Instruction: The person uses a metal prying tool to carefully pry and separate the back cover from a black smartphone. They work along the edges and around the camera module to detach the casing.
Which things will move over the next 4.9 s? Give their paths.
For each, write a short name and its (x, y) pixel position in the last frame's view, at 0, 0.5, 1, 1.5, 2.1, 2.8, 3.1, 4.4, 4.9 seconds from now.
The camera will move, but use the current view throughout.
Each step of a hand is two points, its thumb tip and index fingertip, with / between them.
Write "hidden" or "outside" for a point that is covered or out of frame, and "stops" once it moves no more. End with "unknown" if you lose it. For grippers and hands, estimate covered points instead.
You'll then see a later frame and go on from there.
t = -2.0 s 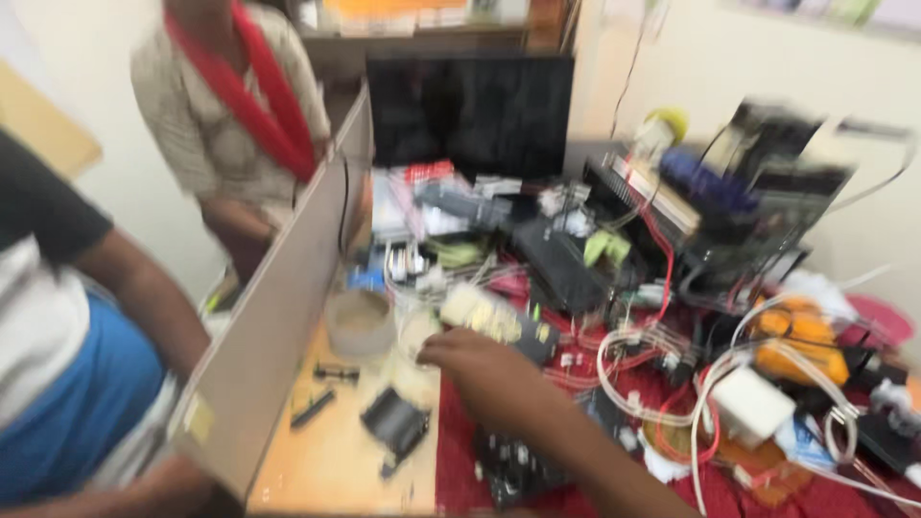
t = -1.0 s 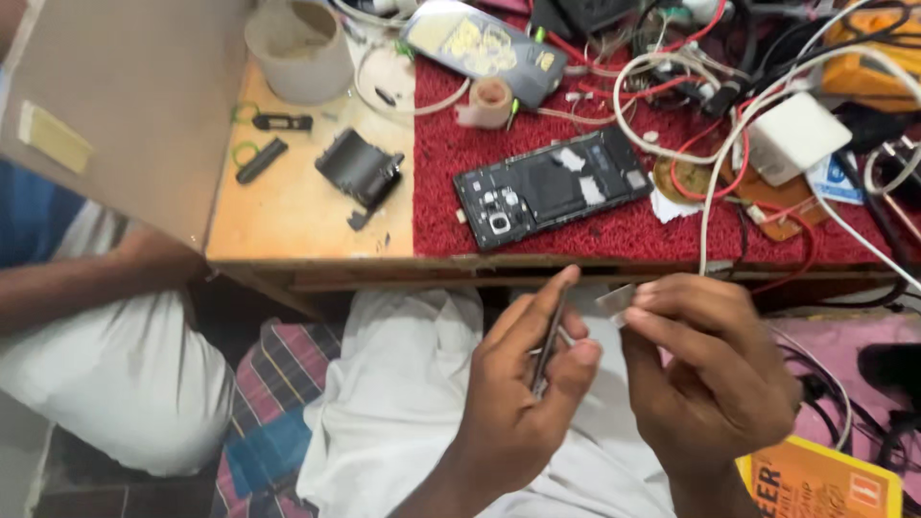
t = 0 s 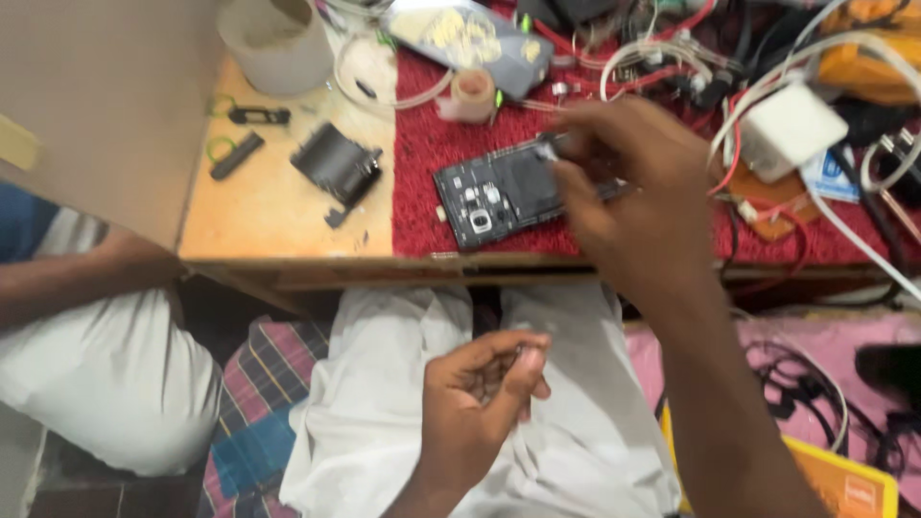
metal tweezers: (497, 377) (503, 387) (507, 394) (513, 440) outside outside (388, 22) (623, 1) (551, 369)
small metal razor blade: (548, 150) (360, 147) stops
dark phone back cover with round camera ring: (558, 28) (558, 28) (558, 28) (558, 28) outside outside (365, 17) (372, 44) (372, 44)
left hand: (536, 359)/(545, 345) (445, 360)/(459, 356) (403, 352)/(429, 349) (458, 399)/(469, 399) (476, 356)/(476, 365) (466, 353)/(476, 359) (468, 349)/(476, 355) (475, 359)/(474, 357) (492, 326)/(496, 322)
right hand: (560, 172)/(562, 136) (468, 364)/(463, 327) (520, 426)/(520, 407) (516, 459)/(520, 435) (525, 19)/outside (415, 32)/outside (383, 42)/outside (631, 51)/(634, 28) (567, 400)/(560, 369)

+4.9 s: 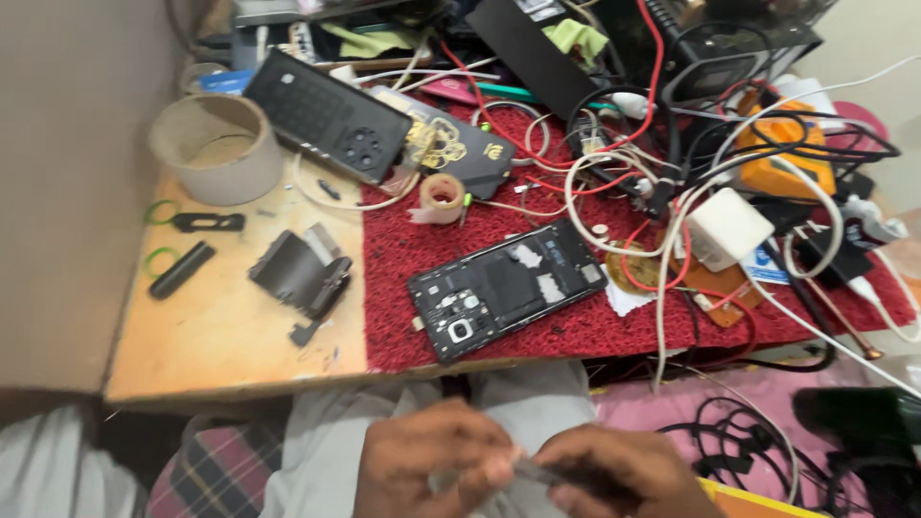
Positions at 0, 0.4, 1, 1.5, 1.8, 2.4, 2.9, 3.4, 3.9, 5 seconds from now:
black smartphone with exposed internals: (507, 289) (507, 289) (521, 281) (528, 278) (517, 289) (478, 306) (540, 363) (501, 298) (484, 295) (492, 293)
metal tweezers: (554, 475) (664, 405) (584, 323) (599, 306) (681, 321) (617, 386) (614, 342) (495, 233) (603, 329) (529, 334)
left hand: (497, 452)/(498, 441) (517, 408)/(523, 383) (507, 362)/(501, 259) (494, 345)/(482, 236) (497, 346)/(488, 244) (487, 351)/(452, 256) (540, 452)/(457, 342) (471, 360)/(472, 332) (458, 338)/(457, 318) (451, 329)/(443, 308)
right hand: (567, 492)/(556, 459) (653, 422)/(651, 394) (607, 337)/(596, 314) (611, 317)/(610, 287) (659, 330)/(669, 310) (596, 394)/(588, 374) (572, 362)/(545, 339) (501, 277)/(494, 258) (603, 346)/(593, 317) (560, 338)/(542, 322)

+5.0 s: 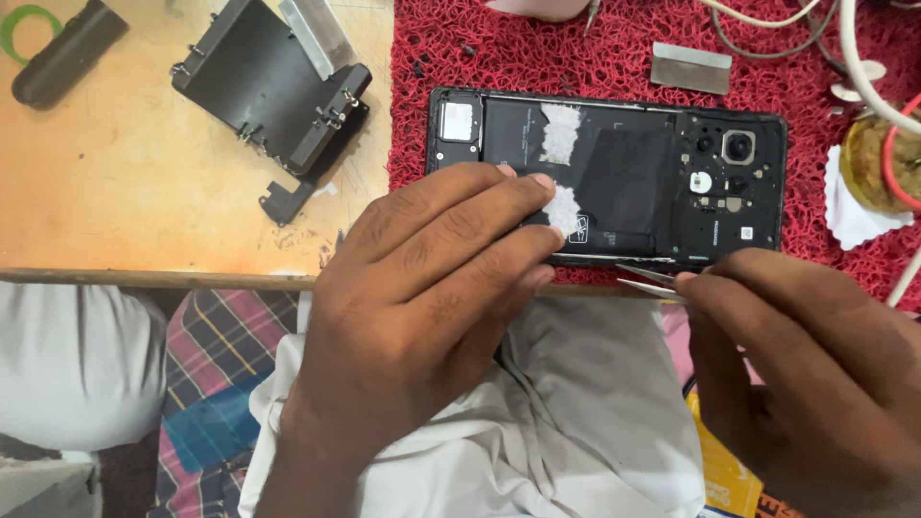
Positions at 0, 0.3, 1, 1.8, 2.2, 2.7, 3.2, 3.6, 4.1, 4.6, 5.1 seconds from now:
black smartphone with exposed internals: (604, 184) (624, 186) (633, 197) (634, 192) (634, 195) (635, 191) (647, 226) (663, 261) (655, 271) (639, 255) (643, 251)
metal tweezers: (659, 282) (652, 283) (652, 291) (638, 284) (668, 298) (640, 277) (705, 353) (758, 381) (733, 313) (715, 292) (737, 297)
left hand: (543, 271)/(542, 234) (557, 274)/(552, 240) (560, 275)/(556, 245) (562, 273)/(557, 238) (568, 270)/(560, 239) (563, 270)/(559, 238) (559, 323)/(578, 212) (568, 347)/(584, 220) (585, 357)/(580, 241) (583, 345)/(568, 233) (581, 344)/(566, 232)
right hand: (711, 303)/(698, 277) (709, 310)/(692, 278) (718, 316)/(700, 291) (710, 331)/(680, 280) (688, 316)/(690, 273) (687, 304)/(671, 274) (683, 350)/(713, 328) (736, 374)/(764, 343) (769, 328)/(763, 288) (762, 316)/(743, 279) (753, 318)/(721, 283)

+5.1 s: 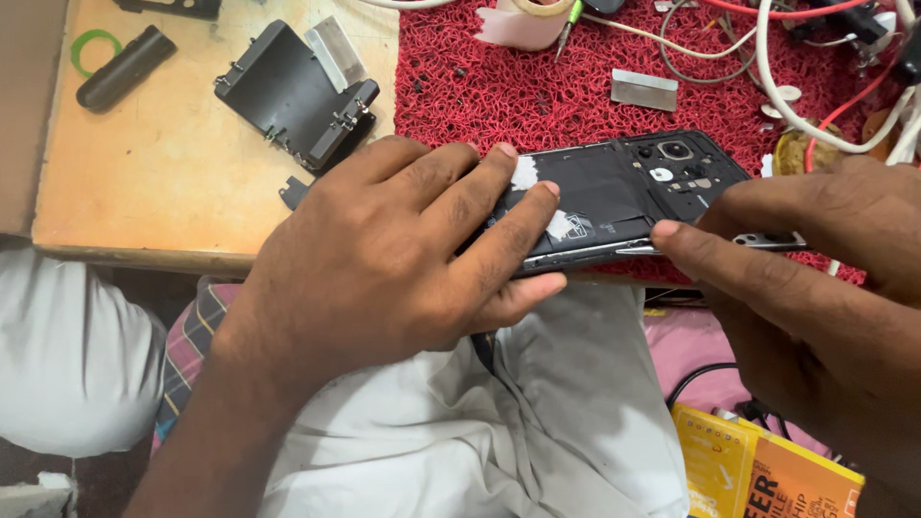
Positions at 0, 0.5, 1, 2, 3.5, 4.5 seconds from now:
black smartphone with exposed internals: (593, 199) (594, 199) (593, 196) (659, 158) (585, 201) (581, 199)
metal tweezers: (676, 245) (676, 246) (640, 251) (840, 144) (628, 269) (617, 267)
left hand: (552, 284)/(532, 186) (557, 287)/(533, 186) (553, 287)/(533, 184) (601, 214)/(585, 147) (541, 276)/(569, 227) (546, 297)/(565, 224)
right hand: (695, 267)/(659, 227) (684, 271)/(654, 225) (703, 281)/(662, 229) (786, 154)/(814, 73) (653, 280)/(657, 254) (663, 278)/(641, 258)

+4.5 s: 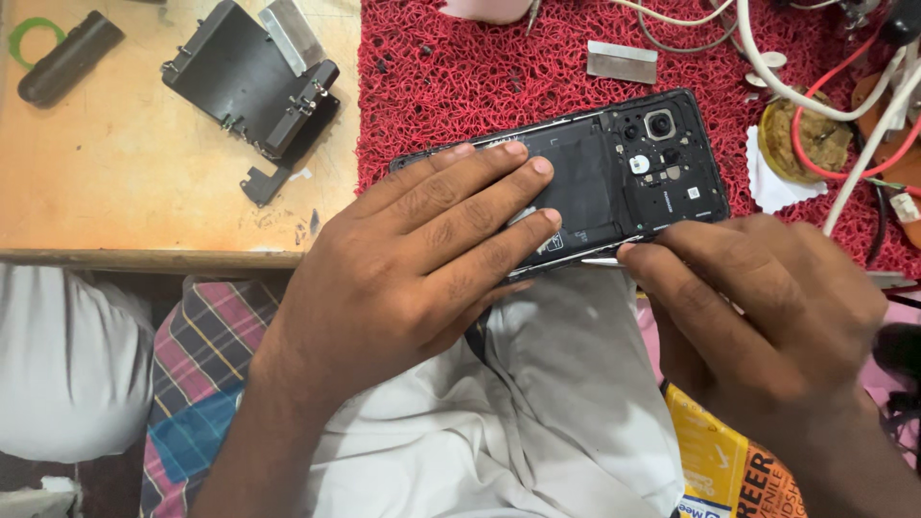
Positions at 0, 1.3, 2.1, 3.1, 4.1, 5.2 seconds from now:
black smartphone with exposed internals: (568, 187) (585, 182) (584, 184) (583, 183) (581, 182) (590, 183)
metal tweezers: (607, 259) (650, 318) (649, 303) (677, 315) (667, 301) (651, 301)
left hand: (530, 294)/(550, 216) (542, 290)/(558, 208) (551, 291)/(561, 206) (549, 292)/(558, 208) (549, 296)/(561, 211) (554, 298)/(563, 211)
right hand: (657, 271)/(634, 251) (614, 302)/(642, 279) (622, 288)/(661, 273) (643, 280)/(669, 274) (635, 273)/(664, 259) (625, 299)/(661, 281)

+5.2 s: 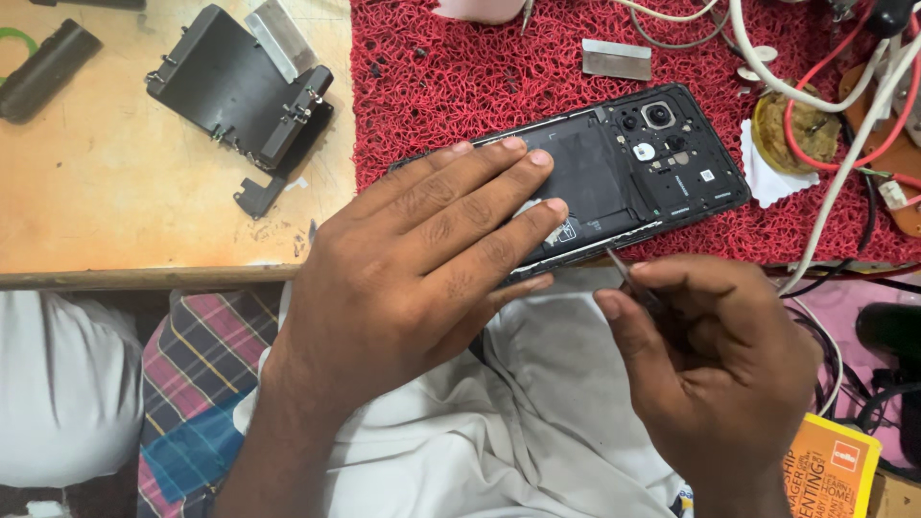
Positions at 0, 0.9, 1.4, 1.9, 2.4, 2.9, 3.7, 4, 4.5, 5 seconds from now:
black smartphone with exposed internals: (578, 180) (574, 185) (620, 258) (549, 507) outside outside outside outside outside outside
metal tweezers: (643, 294) (668, 311) (699, 367) (681, 475) outside (594, 504) (587, 500) (592, 507) (602, 508) outside
left hand: (549, 295)/(553, 208) (545, 295)/(551, 214) (586, 358)/(597, 298) (575, 510)/(589, 447) outside/(555, 450) outside/(559, 464) outside/(561, 487) outside/(563, 485) outside/(565, 485) outside/(574, 493)
right hand: (618, 293)/(652, 273) (635, 291)/(664, 270) (629, 329)/(599, 306) outside/(570, 501) outside outside/(614, 513) outside/(610, 511) outside/(610, 492) outside/(622, 492) outside/(638, 503)

